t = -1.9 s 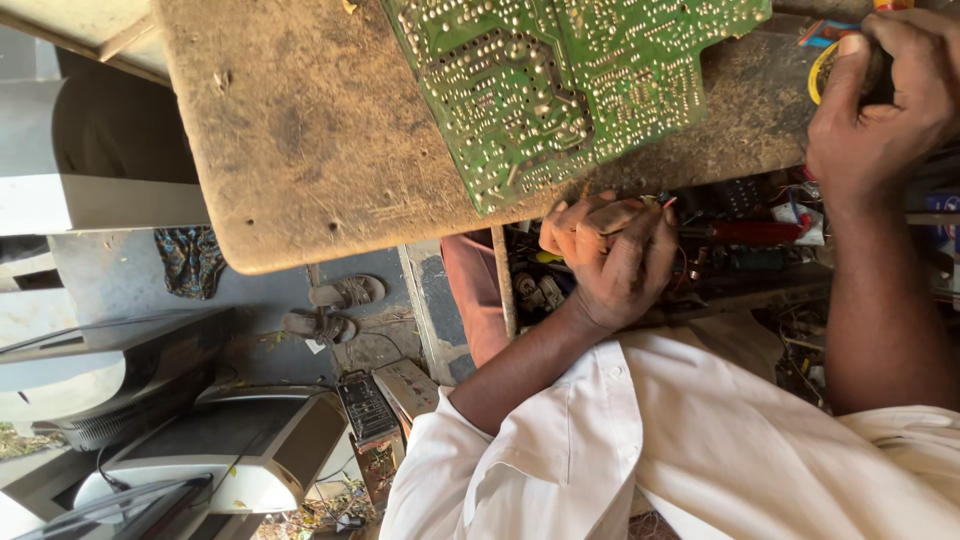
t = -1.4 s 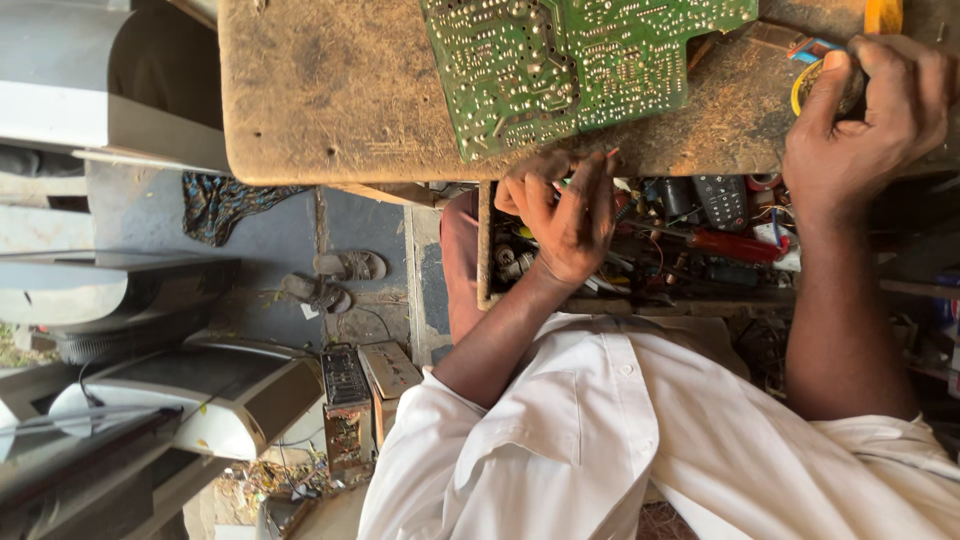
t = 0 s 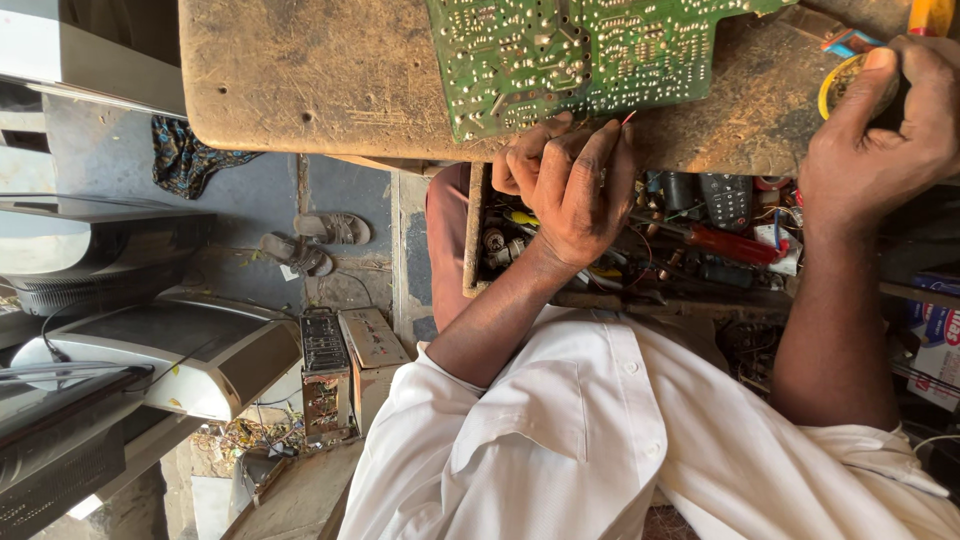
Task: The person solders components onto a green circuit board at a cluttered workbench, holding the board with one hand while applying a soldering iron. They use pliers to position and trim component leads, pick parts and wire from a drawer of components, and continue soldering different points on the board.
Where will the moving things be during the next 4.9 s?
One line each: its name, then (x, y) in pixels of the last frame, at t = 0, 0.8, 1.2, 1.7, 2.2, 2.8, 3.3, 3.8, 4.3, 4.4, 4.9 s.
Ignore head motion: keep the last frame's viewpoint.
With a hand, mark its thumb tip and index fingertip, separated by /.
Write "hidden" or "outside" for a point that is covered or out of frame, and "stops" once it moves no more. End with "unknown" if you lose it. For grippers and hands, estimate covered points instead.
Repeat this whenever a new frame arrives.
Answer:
short thin wire with copper tip: (627, 118) (605, 119) (608, 120) (608, 122) (607, 120) (612, 121) (639, 119) (632, 120) stops
left hand: (622, 131)/(613, 117) (608, 132)/(598, 123) (611, 133)/(603, 127) (611, 137)/(601, 129) (612, 132)/(601, 126) (615, 136)/(603, 129) (639, 128)/(636, 128) (628, 128)/(626, 128) stops
right hand: (888, 62)/(892, 44) (851, 68)/(849, 54) (852, 70)/(850, 56) (857, 75)/(852, 63) (857, 70)/(852, 58) (858, 81)/(860, 61) (956, 73)/outside outside outside outside outside

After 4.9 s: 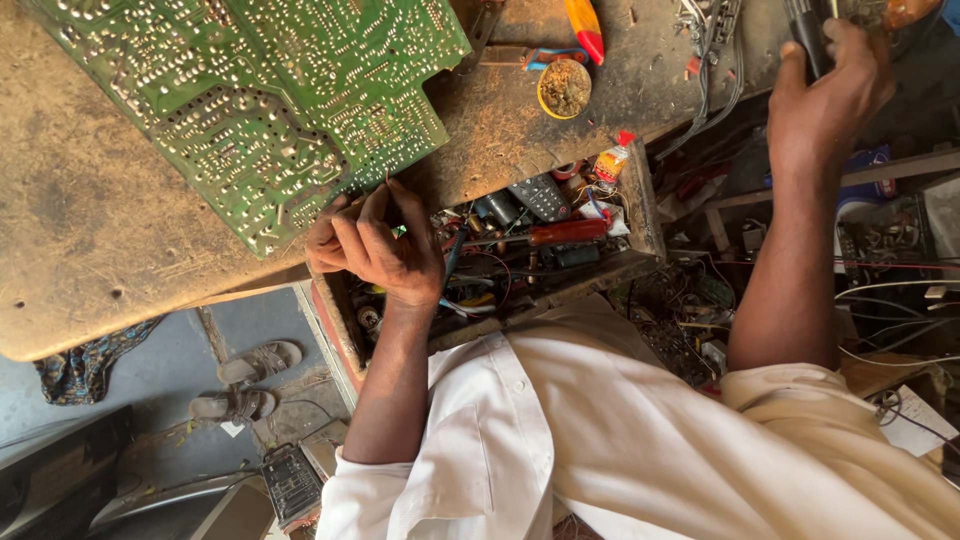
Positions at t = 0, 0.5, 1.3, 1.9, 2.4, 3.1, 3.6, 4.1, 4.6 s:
soldering iron with black handle: (802, 15) (878, 21) (928, 332) outside outside outside outside outside outside
short thin wire with copper tip: (387, 177) (384, 177) (390, 169) (393, 164) (394, 152) (392, 157) (394, 154) (397, 157) (396, 165)
left hand: (393, 184)/(387, 192) (390, 183)/(386, 190) (393, 176)/(391, 179) (396, 169)/(394, 172) (397, 159)/(395, 161) (391, 164)/(391, 167) (396, 161)/(396, 165) (400, 165)/(398, 167) (400, 170)/(396, 173)
right hand: (792, 35)/(834, 5) (889, 77)/(915, 51) (937, 215)/(933, 192) (935, 100)/(935, 72) (884, 1)/outside outside outside outside (934, 24)/(923, 10)

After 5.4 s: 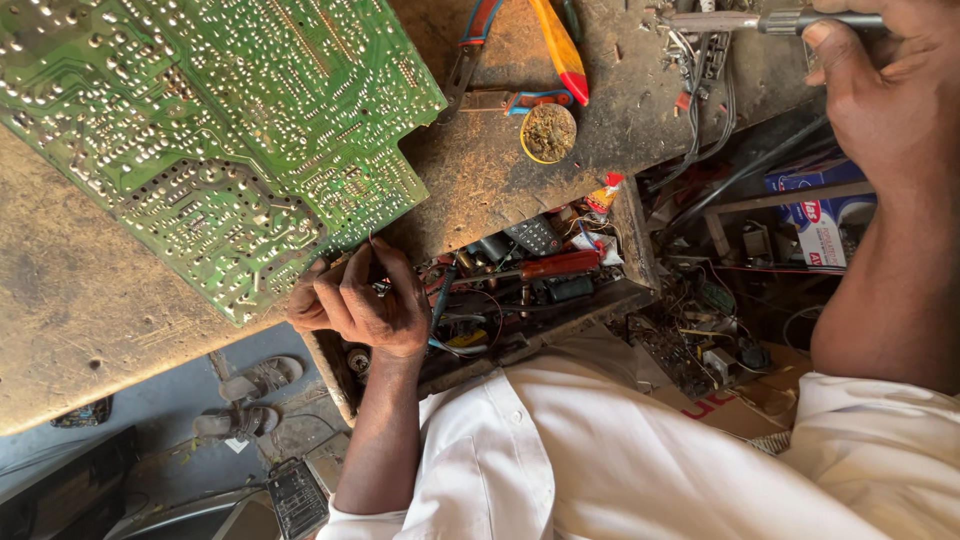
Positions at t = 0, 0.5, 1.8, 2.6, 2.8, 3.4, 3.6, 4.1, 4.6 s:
soldering iron with black handle: (773, 23) (770, 22) (841, 59) (716, 193) (701, 201) (693, 206) (683, 209) (628, 227) (612, 248)
short thin wire with copper tip: (370, 239) (369, 236) (369, 246) (375, 254) (376, 256) (376, 263) (382, 262) (428, 315) (449, 329)
left hand: (373, 244)/(371, 249) (371, 240)/(371, 249) (372, 253)/(363, 262) (380, 257)/(368, 270) (383, 260)/(371, 273) (383, 265)/(366, 274) (388, 269)/(370, 277) (438, 318)/(414, 327) (460, 336)/(435, 338)
right hand: (827, 44)/(826, 21) (823, 43)/(823, 22) (907, 93)/(899, 75) (774, 201)/(739, 194) (756, 210)/(723, 203) (740, 221)/(725, 215) (734, 223)/(722, 216) (682, 240)/(671, 232) (661, 257)/(648, 244)

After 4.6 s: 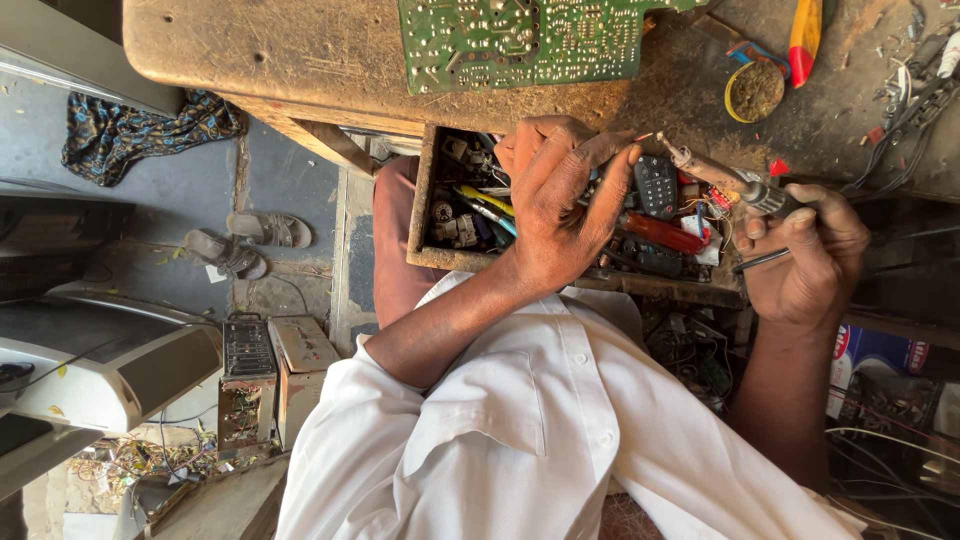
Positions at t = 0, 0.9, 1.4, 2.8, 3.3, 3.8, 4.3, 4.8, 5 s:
soldering iron with black handle: (758, 195) (748, 195) (742, 198) (743, 191) (745, 189) (744, 186) (846, 190) (935, 235) (927, 240)
short thin wire with copper tip: (641, 138) (643, 142) (641, 148) (646, 139) (645, 139) (644, 135) (675, 123) hidden hidden
left hand: (636, 157)/(630, 134) (638, 164)/(631, 141) (632, 176)/(627, 145) (637, 165)/(628, 137) (638, 159)/(631, 130) (637, 155)/(631, 128) (660, 144)/(662, 117) (732, 107)/(762, 95) (733, 100)/(779, 86)
right hand: (806, 219)/(796, 205) (796, 217)/(785, 206) (788, 220)/(779, 207) (791, 210)/(781, 200) (794, 209)/(782, 199) (794, 206)/(782, 196) (886, 225)/(861, 226) outside/(937, 274) (959, 282)/(932, 273)

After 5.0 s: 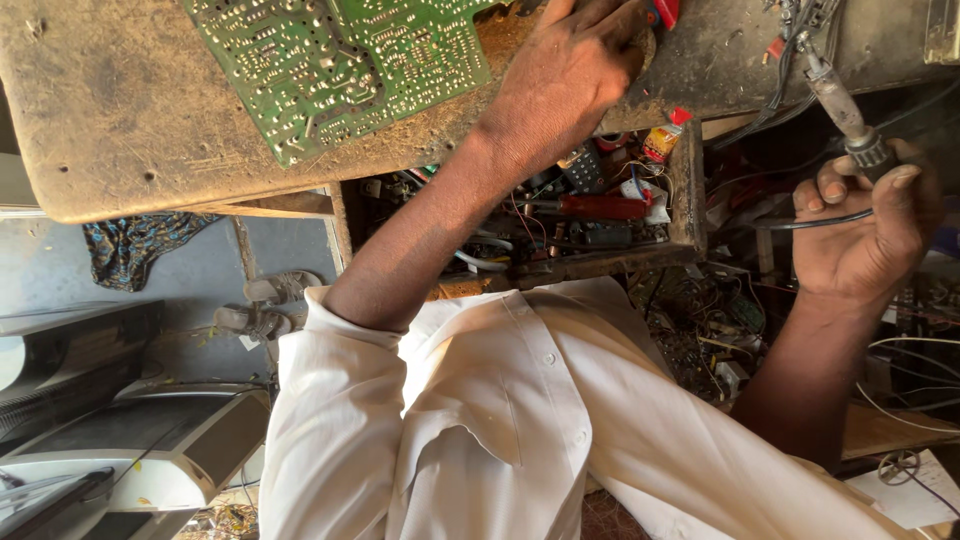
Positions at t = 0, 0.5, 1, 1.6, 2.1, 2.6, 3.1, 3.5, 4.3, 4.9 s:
soldering iron with black handle: (861, 143) (859, 140) (856, 136) (843, 133) (768, 143) (729, 154) stops
short thin wire with copper tip: hidden hidden hidden hidden (605, 75) (598, 99) (597, 99) (598, 103) (595, 112) (593, 109)
left hand: (595, 68)/(635, 40) (610, 53)/(606, 63) (607, 53)/(612, 68) (597, 59)/(651, 40) (594, 94)/(592, 80) (585, 117)/(584, 107) (585, 117)/(587, 109) (588, 123)/(591, 105) (585, 132)/(582, 106) (580, 128)/(577, 102)
right hand: (905, 179)/(877, 176) (899, 174)/(870, 172) (899, 167)/(868, 171) (886, 171)/(859, 168) (819, 167)/(797, 164) (790, 175)/(768, 166) (783, 175)/(759, 168) stops

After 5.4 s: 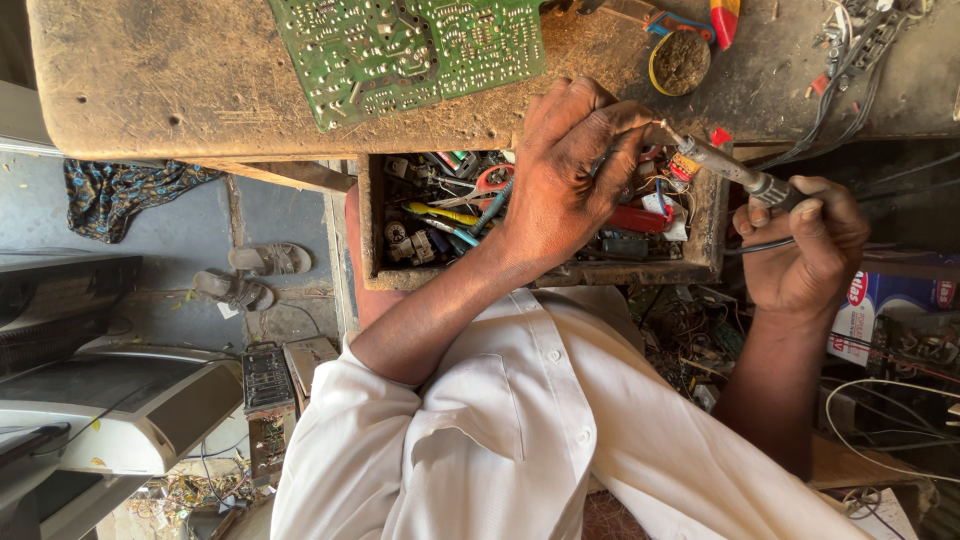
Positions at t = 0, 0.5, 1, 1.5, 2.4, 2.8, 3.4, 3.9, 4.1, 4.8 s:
soldering iron with black handle: (765, 186) (766, 186) (773, 189) (773, 192) (765, 195) (764, 195) (760, 197) (798, 181) (793, 180) (742, 186)
short thin wire with copper tip: (655, 123) (650, 125) (644, 136) hidden hidden (626, 145) (617, 147) (602, 145) stops
left hand: (636, 142)/(641, 108) (630, 154)/(643, 112) (619, 179)/(642, 120) (609, 183)/(639, 122) (599, 187)/(632, 126) (596, 186)/(625, 127) (608, 163)/(611, 132) (594, 159)/(589, 135) stops
right hand: (810, 210)/(800, 198) (810, 211)/(809, 199) (817, 214)/(825, 202) (813, 216)/(830, 209) (808, 219)/(820, 215) (809, 220)/(823, 214) (808, 221)/(819, 208) (850, 213)/(841, 207) (847, 212)/(834, 207) (799, 206)/(784, 200)

